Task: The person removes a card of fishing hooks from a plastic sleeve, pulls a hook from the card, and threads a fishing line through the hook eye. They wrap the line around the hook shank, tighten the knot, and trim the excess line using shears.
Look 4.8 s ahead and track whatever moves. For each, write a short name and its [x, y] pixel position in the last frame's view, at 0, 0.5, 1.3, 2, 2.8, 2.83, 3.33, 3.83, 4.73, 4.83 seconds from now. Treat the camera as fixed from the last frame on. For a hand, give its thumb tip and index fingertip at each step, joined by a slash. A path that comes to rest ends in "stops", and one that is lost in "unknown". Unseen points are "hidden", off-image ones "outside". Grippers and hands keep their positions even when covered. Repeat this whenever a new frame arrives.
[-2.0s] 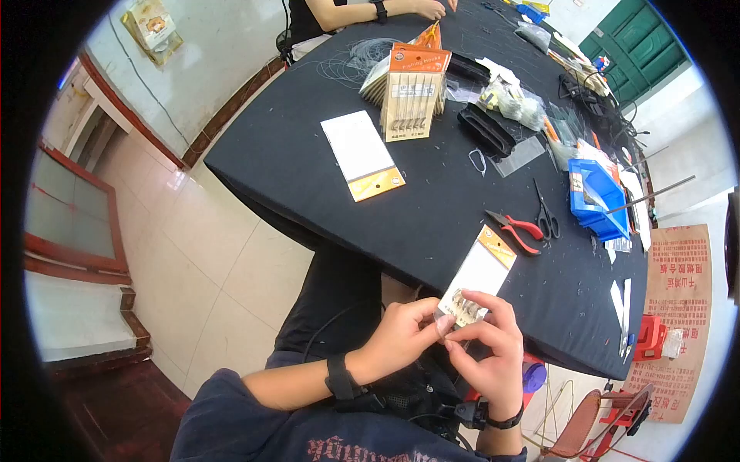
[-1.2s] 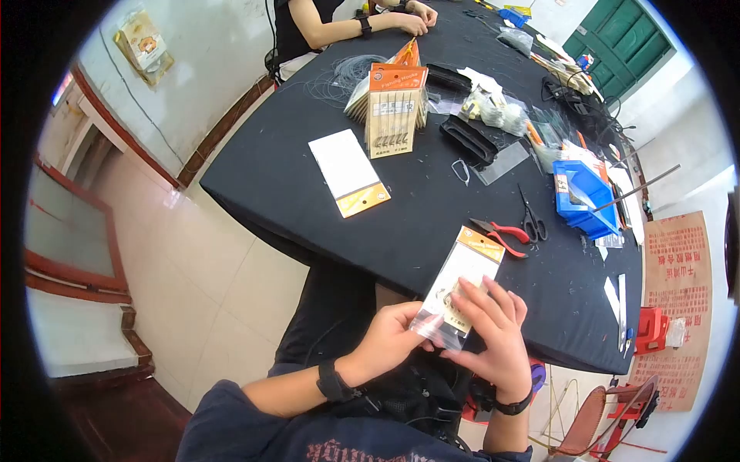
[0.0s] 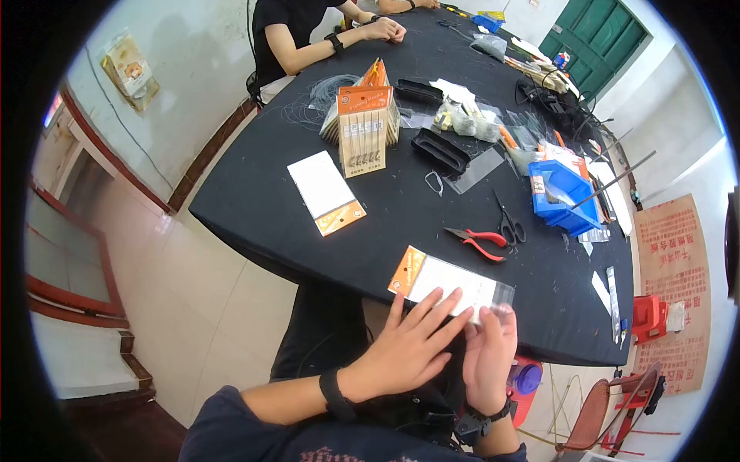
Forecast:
fishing hook card in clear sleeve with orange header: [449, 285] [422, 275] [422, 250] [424, 252] stops
left hand: [445, 358]/[467, 311] [416, 307]/[431, 283] [418, 281]/[437, 252] stops
right hand: [486, 311]/[497, 303] [454, 340]/[453, 324] [420, 314]/[427, 303] [453, 320]/[460, 317] [519, 195]/[527, 195] [518, 193]/[526, 194] [520, 191]/[519, 182] [522, 197]/[516, 190] [439, 323]/[432, 289] [441, 321]/[434, 295]

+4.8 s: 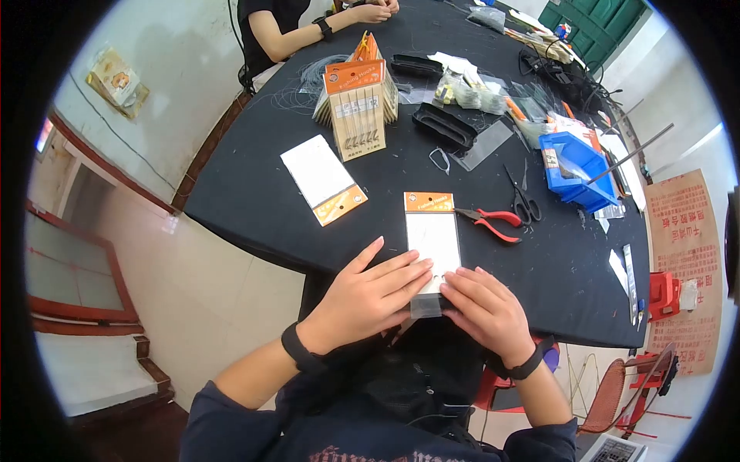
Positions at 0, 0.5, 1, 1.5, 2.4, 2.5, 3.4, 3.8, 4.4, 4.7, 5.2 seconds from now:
left hand: [404, 314]/[430, 278] [411, 294]/[431, 270] [410, 292]/[432, 245] [409, 292]/[428, 245] [386, 319]/[408, 295] [386, 319]/[407, 293] [390, 329]/[408, 293] [395, 337]/[407, 293] [396, 336]/[406, 293] [389, 329]/[404, 292] [390, 329]/[404, 291]
right hand: [454, 311]/[446, 284] [452, 286]/[454, 278] [445, 285]/[449, 275] [435, 282]/[441, 275] [426, 276]/[436, 270] [427, 275]/[436, 269] [427, 274]/[438, 268] [427, 275]/[440, 268] [438, 281]/[455, 269] [438, 278]/[456, 268] [435, 323]/[430, 275]

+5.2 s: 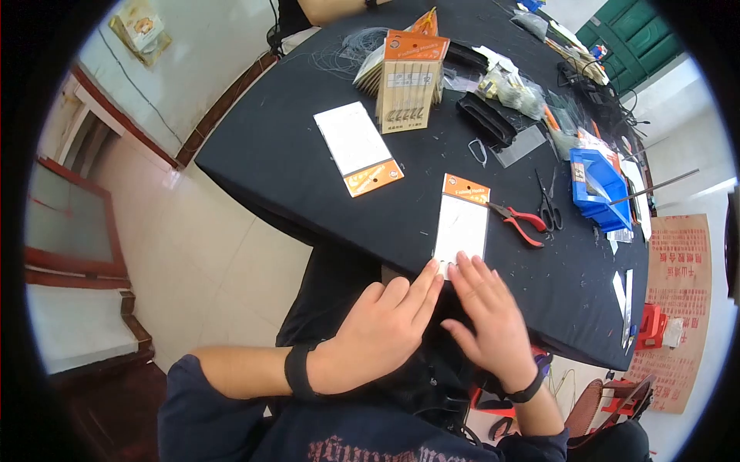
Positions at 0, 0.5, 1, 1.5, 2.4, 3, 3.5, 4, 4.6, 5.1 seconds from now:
left hand: [409, 316]/[432, 279] [428, 310]/[449, 266] [422, 316]/[459, 272] [420, 313]/[457, 272] [423, 311]/[453, 274] [420, 315]/[453, 275] [423, 312]/[452, 272] [426, 317]/[462, 283] [425, 318]/[463, 284] [422, 315]/[460, 278]
right hand: [456, 315]/[461, 266] [496, 319]/[498, 278] [495, 312]/[508, 269] [491, 290]/[499, 257] [484, 279]/[493, 273] [481, 283]/[488, 277] [468, 304]/[474, 299] [462, 322]/[467, 316] [463, 320]/[468, 314] [479, 310]/[481, 287]

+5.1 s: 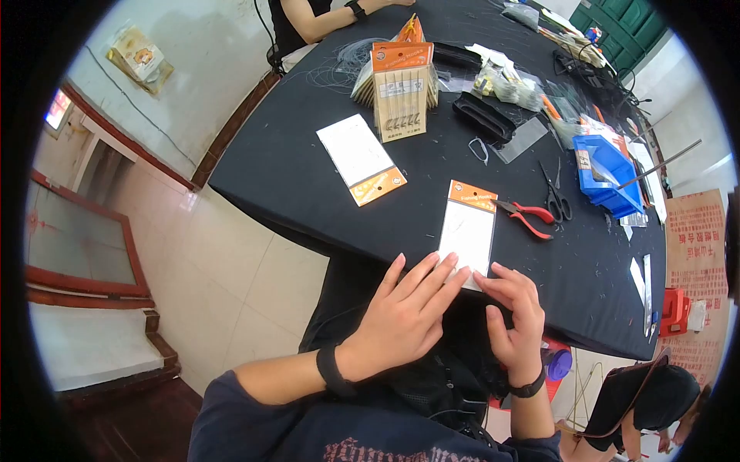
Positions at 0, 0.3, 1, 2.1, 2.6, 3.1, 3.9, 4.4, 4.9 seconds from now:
right hand: [488, 307]/[489, 283] [491, 312]/[496, 277] [531, 287]/[521, 232] [479, 314]/[492, 250] [478, 311]/[493, 249] [482, 278]/[486, 260] [476, 281]/[484, 275] [495, 283]/[507, 281] [476, 343]/[474, 338]

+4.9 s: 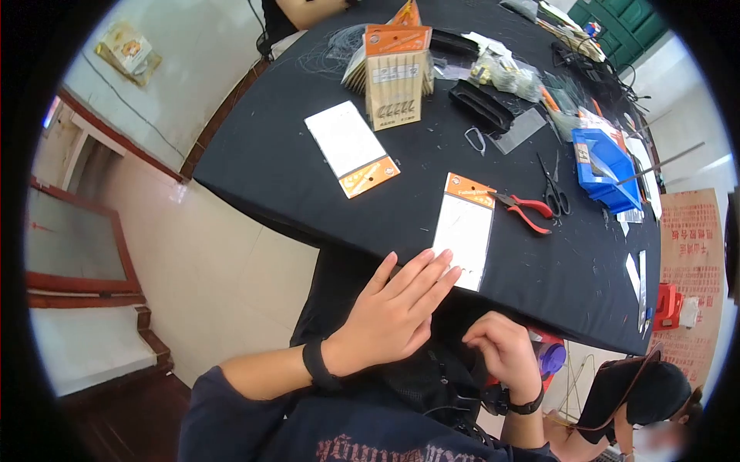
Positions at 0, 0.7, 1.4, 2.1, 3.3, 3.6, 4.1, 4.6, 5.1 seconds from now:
fishing hook card in clear sleeve with orange header: [464, 230] [461, 222] [464, 221] [461, 223] [324, 144] [276, 139] [346, 165] stops
left hand: [423, 317]/[454, 270] [428, 315]/[459, 261] [435, 314]/[462, 266] [436, 308]/[458, 263] [290, 147]/[284, 136] [271, 166]/[230, 149] [344, 200]/[314, 154] [493, 173]/[505, 162] [521, 163]/[527, 175]
right hand: [471, 341]/[470, 335] [503, 336]/[522, 343] [472, 290]/[484, 270] unknown

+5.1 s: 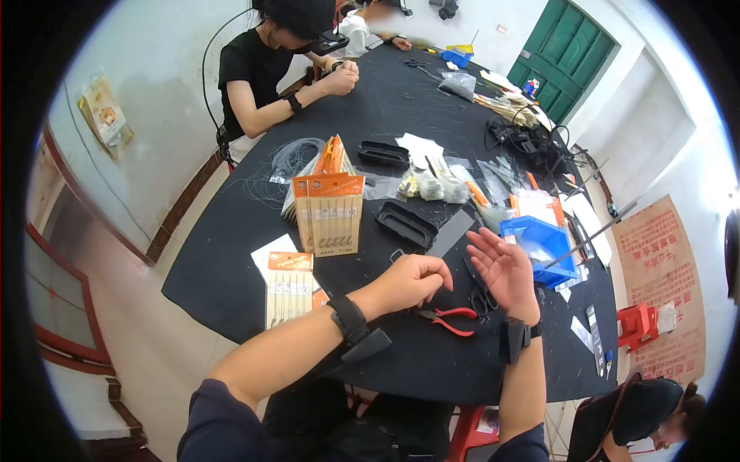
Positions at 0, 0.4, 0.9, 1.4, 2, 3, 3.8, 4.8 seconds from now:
right hand: [502, 244]/[479, 230] [496, 250]/[476, 237] [494, 188]/[486, 179] [521, 180]/[524, 179] [499, 248]/[491, 240] [578, 243]/[595, 244] [587, 260]/[601, 263] [575, 236]/[576, 239]

